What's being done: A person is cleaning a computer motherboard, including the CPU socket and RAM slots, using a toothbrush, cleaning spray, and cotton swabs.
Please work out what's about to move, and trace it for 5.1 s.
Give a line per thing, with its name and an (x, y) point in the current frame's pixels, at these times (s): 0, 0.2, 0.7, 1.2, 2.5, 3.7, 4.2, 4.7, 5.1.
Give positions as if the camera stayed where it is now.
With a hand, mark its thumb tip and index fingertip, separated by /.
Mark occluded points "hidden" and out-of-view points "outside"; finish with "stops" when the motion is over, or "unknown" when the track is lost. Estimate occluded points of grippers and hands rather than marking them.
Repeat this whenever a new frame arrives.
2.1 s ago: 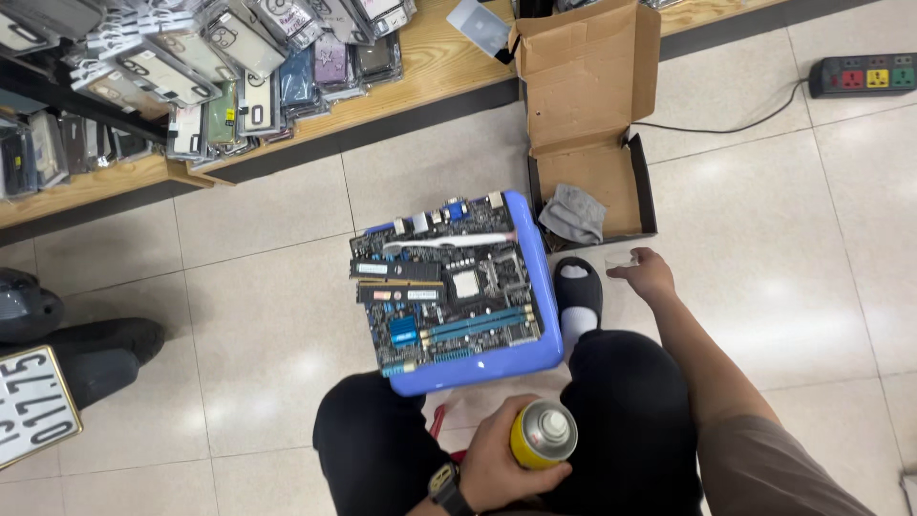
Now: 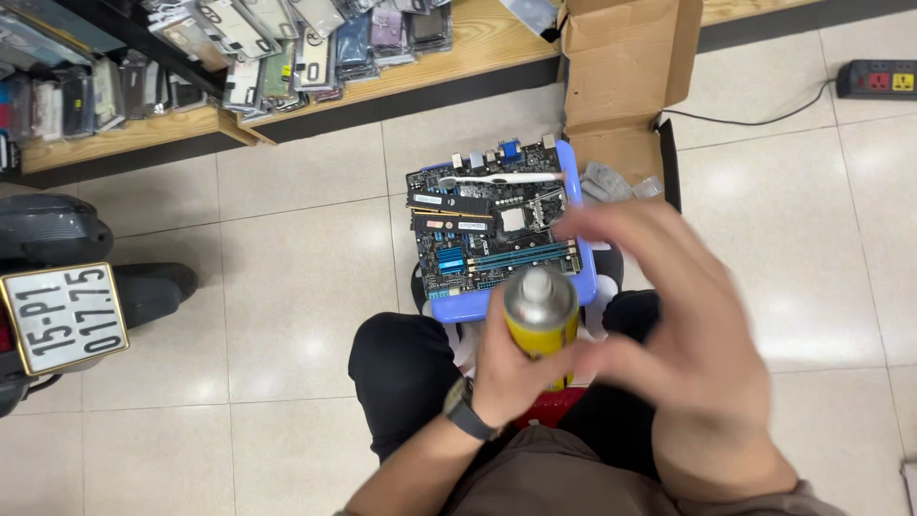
yellow spray can: (542, 318) (557, 274) (584, 234) (594, 224) (597, 221) (552, 233) stops
white toothbrush: (502, 178) (502, 178) (502, 178) (502, 178) (507, 178) (447, 213) (470, 232) (464, 232) (472, 233)
left hand: (589, 355)/(547, 290) (582, 297)/(528, 230) (538, 312)/(585, 257) (666, 218)/(494, 295) (489, 197)/(486, 181) (472, 211)/(481, 196) (497, 227)/(500, 207) (492, 225)/(494, 204) (499, 229)/(501, 206)
right hand: (583, 357)/(568, 276) (535, 292)/(540, 181) (608, 192)/(647, 103) (603, 186)/(652, 94) (599, 185)/(617, 118) (523, 226)/(548, 153) (526, 218)/(551, 160) (527, 219)/(550, 164) (524, 222)/(547, 168)

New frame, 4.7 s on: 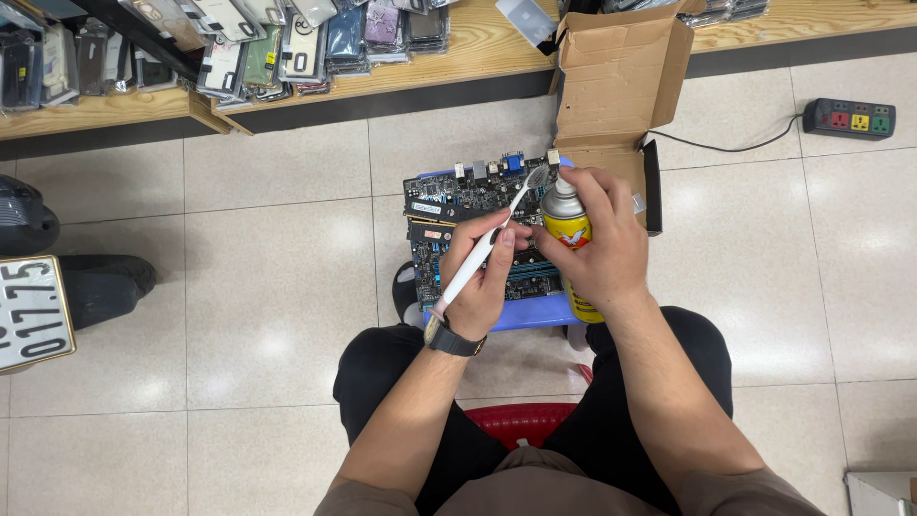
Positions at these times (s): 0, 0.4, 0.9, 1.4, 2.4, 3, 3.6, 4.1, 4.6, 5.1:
yellow spray can: (572, 247) (569, 248) (652, 220) (676, 293) (665, 301) stops
white toothbrush: (484, 247) (493, 248) (478, 235) (476, 215) (545, 237) (592, 189) (587, 195) (526, 220) (531, 210) (519, 210)
black RAM stick: (430, 234) (430, 234) (430, 234) (430, 234) (430, 234) (430, 234) (478, 232) (460, 238) (468, 232) (475, 225)
left hand: (509, 240)/(512, 219) (517, 244)/(520, 221) (505, 237)/(507, 216) (480, 227)/(481, 195) (536, 257)/(547, 230) (480, 259)/(474, 247) (483, 252)/(484, 225) (461, 202)/(486, 174) (479, 216)/(499, 184) (456, 203)/(483, 169)
right hand: (539, 234)/(569, 181) (534, 236)/(565, 184) (627, 207)/(694, 144) (674, 292)/(713, 271) (682, 257)/(697, 242) (607, 174)/(578, 171) (602, 175)/(568, 170) (536, 243)/(525, 202) (537, 237)/(530, 200) (523, 248)/(513, 219)

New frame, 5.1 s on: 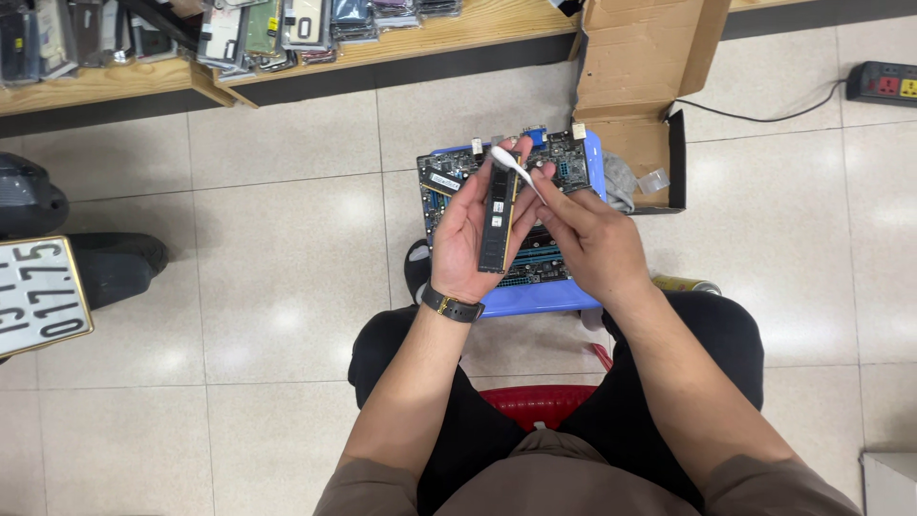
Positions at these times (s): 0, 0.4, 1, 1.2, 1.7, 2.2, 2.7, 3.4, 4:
white toothbrush: (542, 192) (535, 200) (541, 202) (527, 216) (548, 199) (549, 324) (541, 325) (522, 355) (538, 169)
black RAM stick: (497, 214) (497, 209) (488, 203) (488, 204) (488, 211) (506, 330) (489, 376) (459, 367) (475, 190)
left hand: (472, 184)/(502, 147) (452, 183)/(503, 147) (458, 179)/(502, 142) (461, 181)/(498, 141) (429, 178)/(504, 147) (440, 242)/(530, 214) (429, 268)/(518, 243) (444, 270)/(478, 233) (463, 141)/(478, 95)
right hand: (543, 231)/(534, 200) (538, 238)/(528, 208) (552, 233)/(540, 199) (538, 249)/(520, 221) (550, 240)/(535, 211) (573, 335)/(554, 307) (553, 358)/(531, 333) (535, 376)/(515, 347) (541, 210)/(532, 170)

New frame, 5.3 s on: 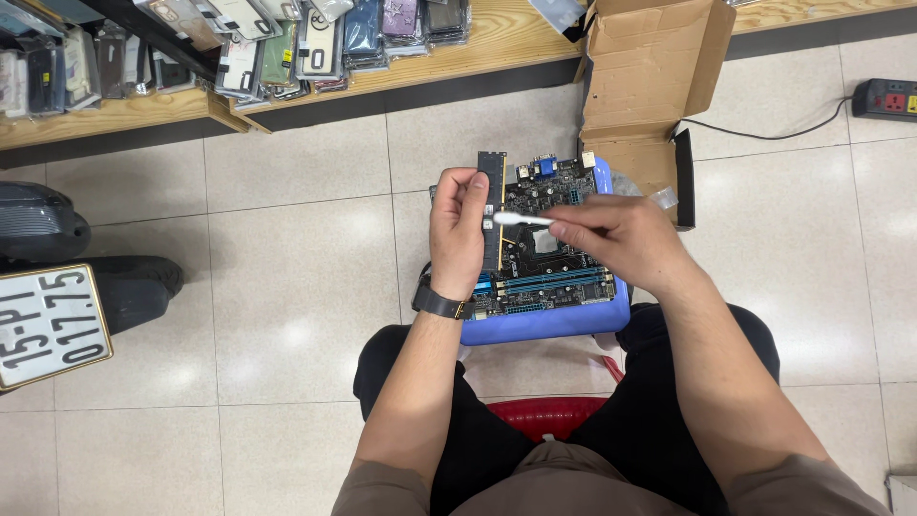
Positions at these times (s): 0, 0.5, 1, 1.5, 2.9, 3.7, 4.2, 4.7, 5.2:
white toothbrush: (556, 222) (628, 145) (606, 171) (576, 191) (556, 252) (572, 206) (580, 185) (547, 237) (577, 189)
black RAM stick: (490, 211) (496, 218) (502, 226) (505, 229) (508, 228) (493, 220) (500, 224) (504, 234) (504, 236)
left hand: (479, 187)/(488, 187) (551, 231)/(547, 228) (526, 209)/(527, 207) (500, 195)/(505, 204) (499, 200)/(509, 204) (480, 197)/(489, 199) (488, 195)/(501, 198) (514, 215)/(537, 228) (514, 214)/(532, 233)
right hand: (559, 216)/(552, 202) (622, 161)/(617, 176) (613, 165)/(608, 194) (567, 208)/(568, 208) (556, 232)/(557, 230) (572, 207)/(576, 208) (578, 199)/(580, 200) (554, 217)/(558, 216) (563, 207)/(567, 210)

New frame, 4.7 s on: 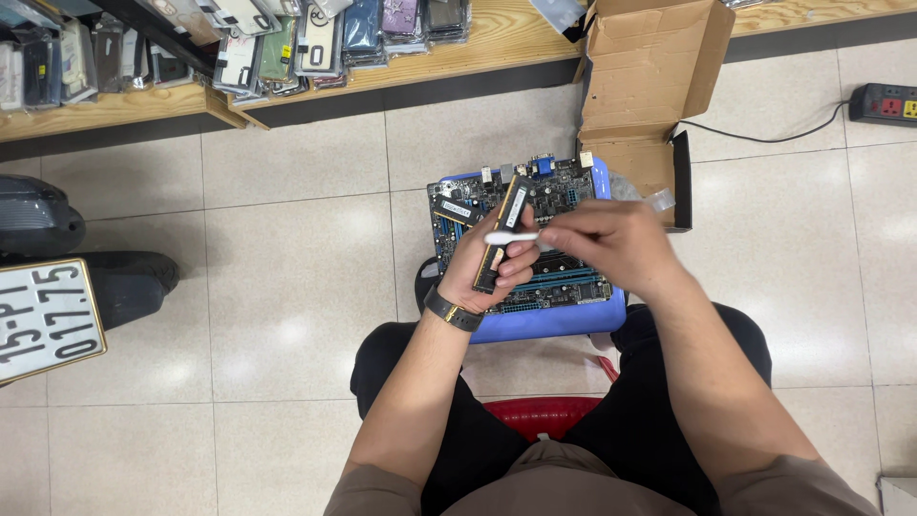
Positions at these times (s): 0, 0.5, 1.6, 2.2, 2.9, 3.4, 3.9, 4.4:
white toothbrush: (545, 236) (575, 189) (549, 214) (555, 221) (556, 214) (553, 246) (557, 231) (565, 206)
black RAM stick: (502, 234) (502, 235) (486, 221) (500, 229) (499, 230) (497, 232) (496, 234) (501, 227)
left hand: (512, 215)/(535, 227) (512, 213)/(530, 233) (479, 192)/(484, 206) (490, 198)/(491, 217) (487, 198)/(486, 219) (492, 198)/(488, 219) stops
right hand: (552, 217)/(556, 216) (561, 207)/(565, 210) (557, 212)/(555, 211) (552, 233)/(554, 232) (550, 230)/(552, 231) (557, 235)/(559, 235) (558, 242)/(561, 240) (559, 221)/(561, 221)

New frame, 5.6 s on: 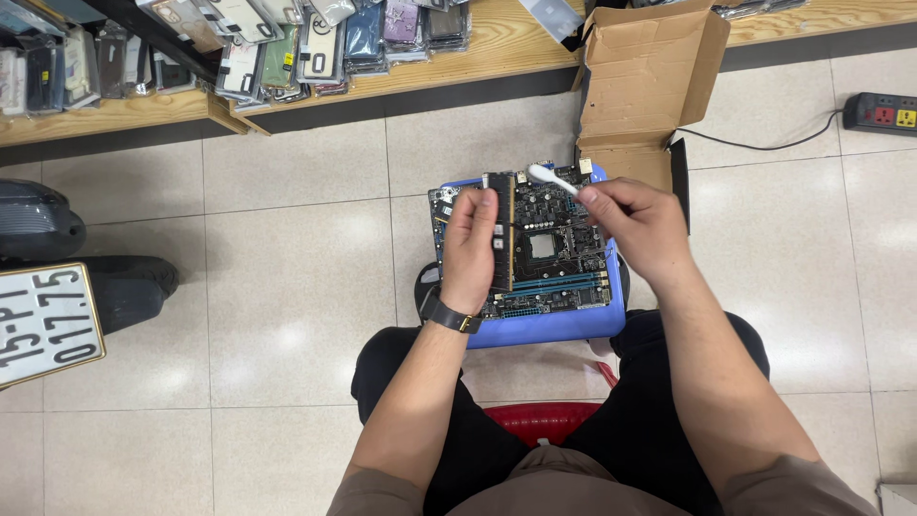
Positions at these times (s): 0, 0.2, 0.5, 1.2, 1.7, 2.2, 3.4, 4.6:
white toothbrush: (580, 195) (556, 230) (567, 212) (571, 210) (590, 189) (555, 225) (540, 261) (532, 268)
black RAM stick: (502, 232) (490, 229) (505, 235) (500, 234) (501, 236) (494, 232) (483, 230) (492, 237)
left hand: (482, 202)/(492, 222) (477, 200)/(488, 217) (481, 202)/(491, 220) (480, 203)/(490, 222) (487, 206)/(497, 226) (478, 204)/(483, 223) (472, 197)/(470, 225) (500, 199)/(495, 221)
right hand: (584, 199)/(581, 206) (567, 216)/(564, 224) (565, 221)/(564, 225) (572, 212)/(571, 215) (585, 196)/(582, 208) (565, 219)/(565, 230) (540, 255)/(544, 257) (540, 256)/(544, 255)

